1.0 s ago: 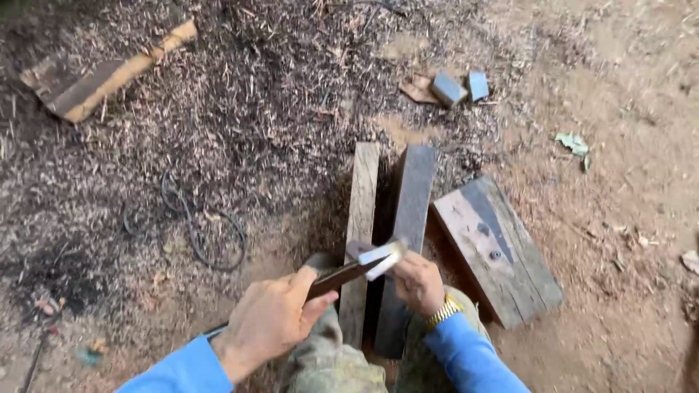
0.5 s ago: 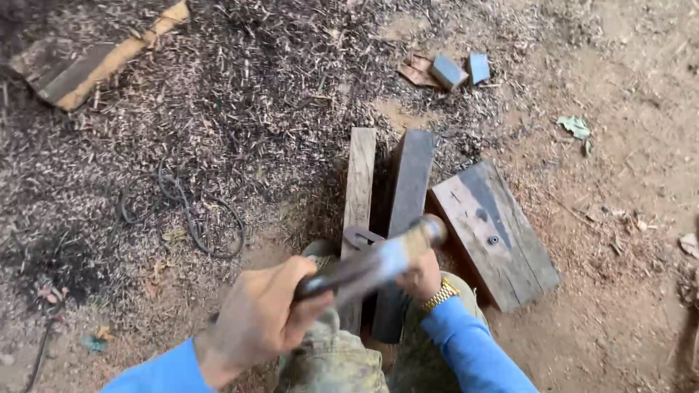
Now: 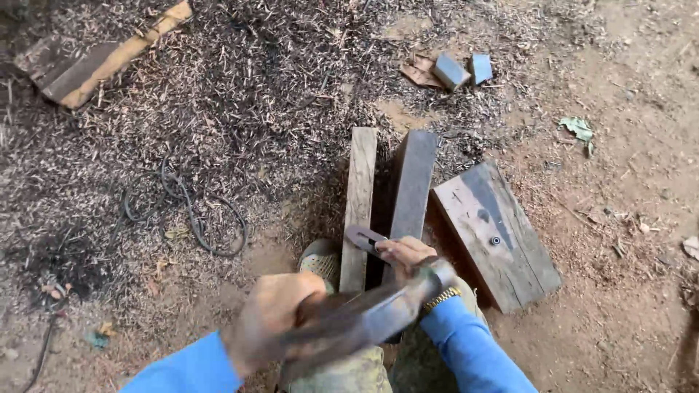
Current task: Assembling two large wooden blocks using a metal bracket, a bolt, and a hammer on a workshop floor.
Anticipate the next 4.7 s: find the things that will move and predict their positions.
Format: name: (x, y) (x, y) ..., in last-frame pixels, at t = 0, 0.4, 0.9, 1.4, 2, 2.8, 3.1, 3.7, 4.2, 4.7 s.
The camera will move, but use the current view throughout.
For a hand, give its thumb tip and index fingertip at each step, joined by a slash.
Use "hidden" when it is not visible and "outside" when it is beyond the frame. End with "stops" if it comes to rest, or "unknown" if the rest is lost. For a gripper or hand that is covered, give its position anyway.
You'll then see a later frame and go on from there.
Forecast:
claw hammer: (344, 322) (348, 303) (317, 300) (286, 285) (289, 289) (291, 292) (291, 290) (294, 299) (329, 309) (286, 292)
slotted metal plate: (374, 243) (372, 248) (369, 264) (363, 252) (363, 257) (361, 257) stops
left hand: (333, 319)/(318, 295) (337, 316)/(316, 295) (329, 311)/(305, 297) (288, 302)/(278, 306) (289, 308)/(280, 308) (292, 306)/(284, 307) (293, 306)/(281, 310) (296, 313)/(286, 302) (321, 329)/(298, 309) (312, 297)/(286, 289)
right hand: (391, 258)/(384, 250) (386, 272)/(380, 254) (396, 265)/(391, 263) (392, 269)/(382, 260) (384, 265)/(376, 258) (381, 263)/(374, 258) (379, 264)/(373, 258) (380, 266)/(371, 257) (380, 256)/(373, 247) (381, 268)/(374, 263)

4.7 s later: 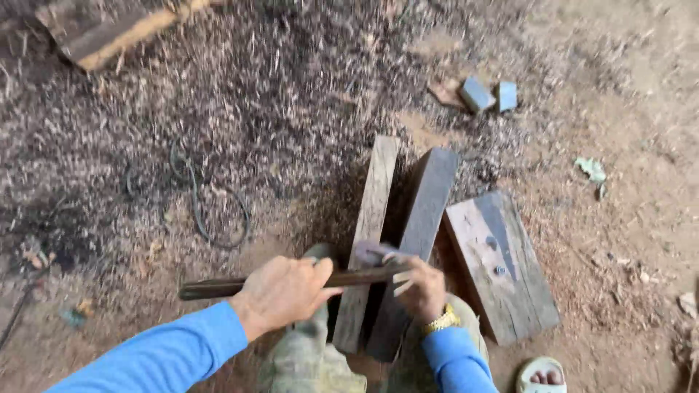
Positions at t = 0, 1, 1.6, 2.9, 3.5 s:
claw hammer: (311, 282) (299, 254) stops
slotted metal plate: (380, 257) (389, 276) (408, 283) (415, 307) (415, 307)
left hand: (338, 292)/(313, 279) (361, 278)/(351, 241) (403, 304)/(412, 275) (396, 258)/(391, 251) (402, 244)/(401, 233)
right hand: (401, 275)/(396, 269) (411, 273)/(423, 259) (539, 287)/(536, 272) (538, 278)/(538, 269) (544, 269)/(539, 267)

